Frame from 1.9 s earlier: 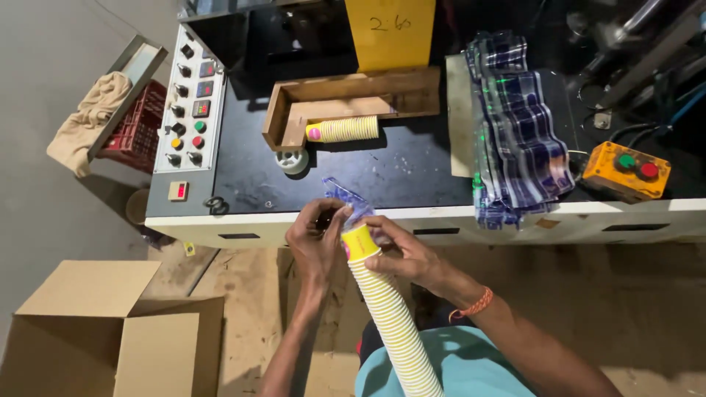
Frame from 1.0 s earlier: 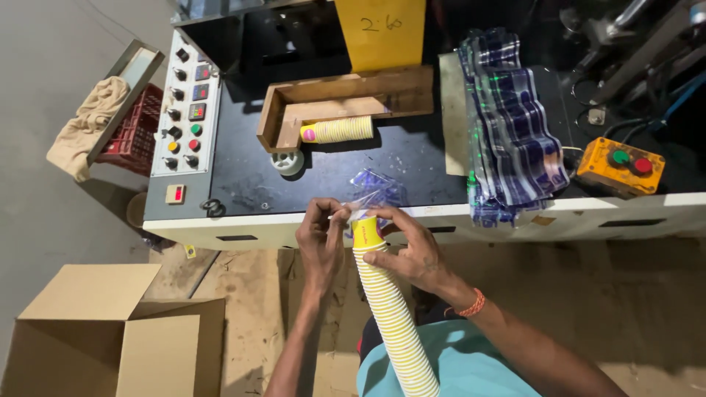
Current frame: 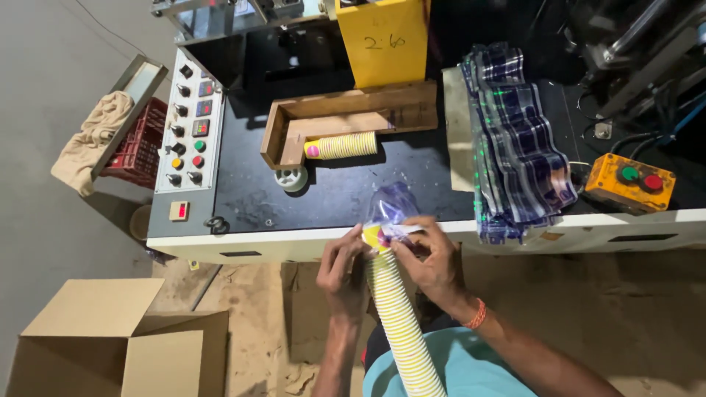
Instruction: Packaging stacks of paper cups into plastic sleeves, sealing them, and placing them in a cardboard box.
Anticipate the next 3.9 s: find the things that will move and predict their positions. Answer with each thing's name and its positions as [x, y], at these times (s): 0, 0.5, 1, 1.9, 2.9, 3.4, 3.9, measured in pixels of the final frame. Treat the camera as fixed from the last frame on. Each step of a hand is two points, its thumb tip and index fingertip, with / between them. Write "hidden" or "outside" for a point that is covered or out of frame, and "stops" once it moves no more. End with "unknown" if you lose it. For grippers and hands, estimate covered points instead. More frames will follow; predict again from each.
long stack of yellow paper cups: [399, 318] [399, 316] [378, 329] [293, 328] [235, 373] outside outside
clear plastic sleeve with blue print: [392, 215] [395, 302] [379, 324] [295, 328] [235, 373] outside outside
left hand: [369, 251]/[365, 247] [403, 383]/[396, 380] [368, 319]/[362, 322] [270, 319]/[280, 313] [224, 370]/[230, 358] outside [100, 376]/[114, 372]
right hand: [395, 244]/[400, 225] [441, 364]/[439, 358] [394, 325]/[402, 325] [327, 318]/[322, 319] [248, 383]/[243, 370] [52, 341]/[62, 340] [71, 357]/[67, 354]

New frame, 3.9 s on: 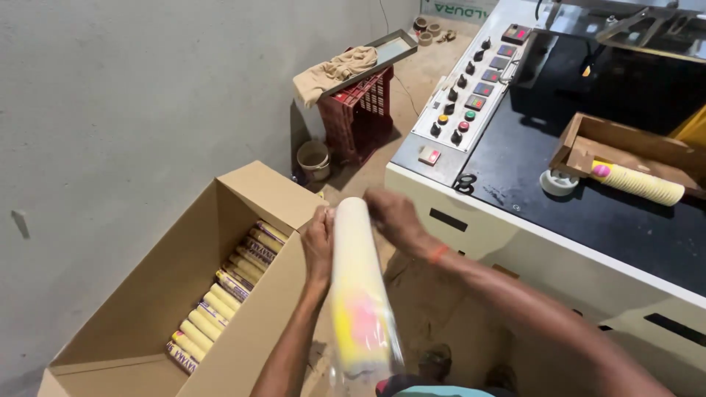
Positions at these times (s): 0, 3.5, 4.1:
long stack of yellow paper cups: [359, 285] [448, 313] [229, 231]
clear plastic sleeve with blue print: [361, 292] [446, 315] [229, 233]
left hand: [331, 245]/[342, 249] [423, 310]/[428, 316] [230, 261]/[240, 258]
right hand: [369, 214]/[370, 210] [469, 320]/[475, 322] [256, 240]/[258, 248]

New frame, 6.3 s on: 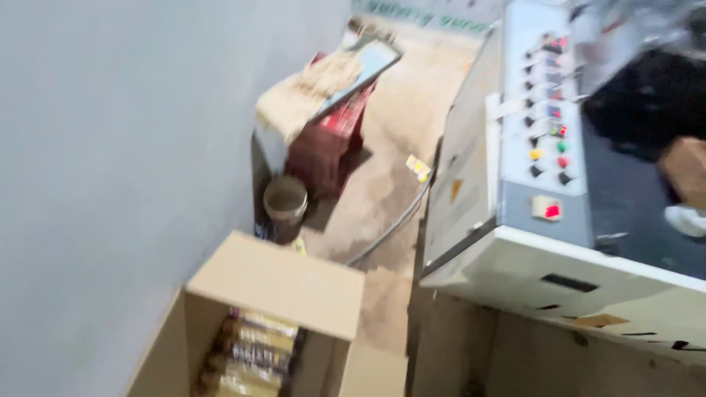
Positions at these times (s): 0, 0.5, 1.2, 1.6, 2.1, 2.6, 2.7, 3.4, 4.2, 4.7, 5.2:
medium stack of yellow paper cups: [673, 207] [673, 207] [673, 207] [667, 217] [659, 168] [655, 176] [656, 177] [662, 179] [657, 178] stops

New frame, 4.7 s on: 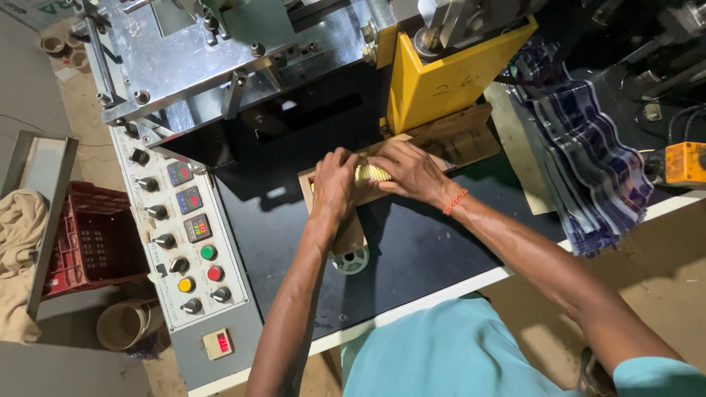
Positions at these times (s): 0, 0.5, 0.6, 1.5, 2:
medium stack of yellow paper cups: [362, 174] [360, 176] [360, 174] [347, 178] [343, 183]
left hand: [373, 183]/[361, 159] [370, 184]/[365, 157] [370, 185]/[363, 160] [355, 200]/[353, 159] [369, 190]/[361, 157]
right hand: [380, 188]/[372, 160] [378, 186]/[375, 161] [379, 186]/[374, 161] [395, 246]/[393, 223] [370, 166]/[371, 173]

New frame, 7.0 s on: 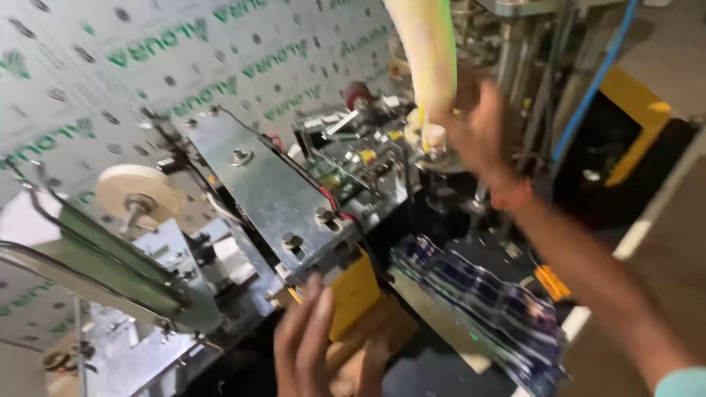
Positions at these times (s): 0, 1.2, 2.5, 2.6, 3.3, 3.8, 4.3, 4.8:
tall stack of yellow paper cups: [428, 61] [371, 344] [352, 358] [354, 358] [352, 357] [353, 357] [352, 361] [344, 372]
right hand: [434, 110]/[452, 85] [366, 371]/[362, 367] [365, 393]/[347, 354] [356, 388]/[338, 349] [406, 349]/[402, 329] [410, 335]/[399, 305] [389, 344]/[372, 321] [399, 337]/[377, 316]

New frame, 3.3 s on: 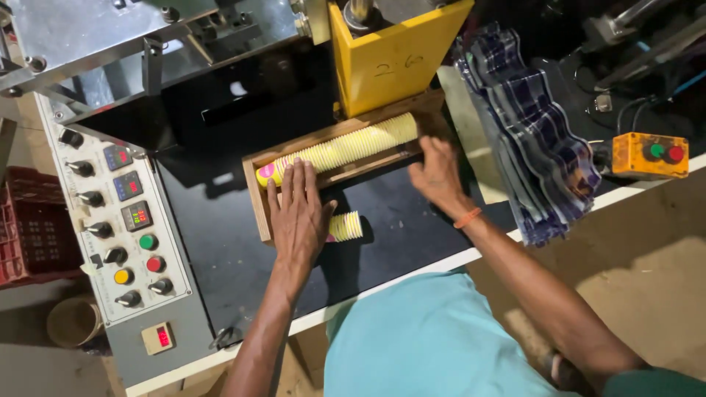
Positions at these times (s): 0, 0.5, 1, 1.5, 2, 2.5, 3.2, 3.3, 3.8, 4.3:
tall stack of yellow paper cups: [359, 143] [360, 144] [356, 148] [344, 155] [352, 149] stops
small stack of yellow paper cups: hidden hidden hidden [410, 130] [377, 225] [364, 209] stops
clear plastic sleeve with blue print: hidden hidden hidden hidden hidden hidden [524, 137] [524, 137] [525, 140] [619, 131]
left hand: [334, 204]/[304, 164] [343, 200]/[323, 163] [387, 148]/[385, 124] [402, 148]/[388, 117] [331, 245]/[334, 215] [347, 245]/[342, 216] [559, 244]/[559, 226] [556, 245]/[557, 224] [530, 221]/[535, 199] [633, 188]/[629, 169]
right hand: [418, 159]/[423, 137] [436, 146]/[441, 109] [407, 146]/[401, 114] [423, 144]/[411, 110] [381, 242]/[374, 211] [387, 235]/[387, 199] [578, 208]/[571, 193] [574, 207]/[572, 191] [570, 182]/[569, 173] [668, 114]/[649, 102]

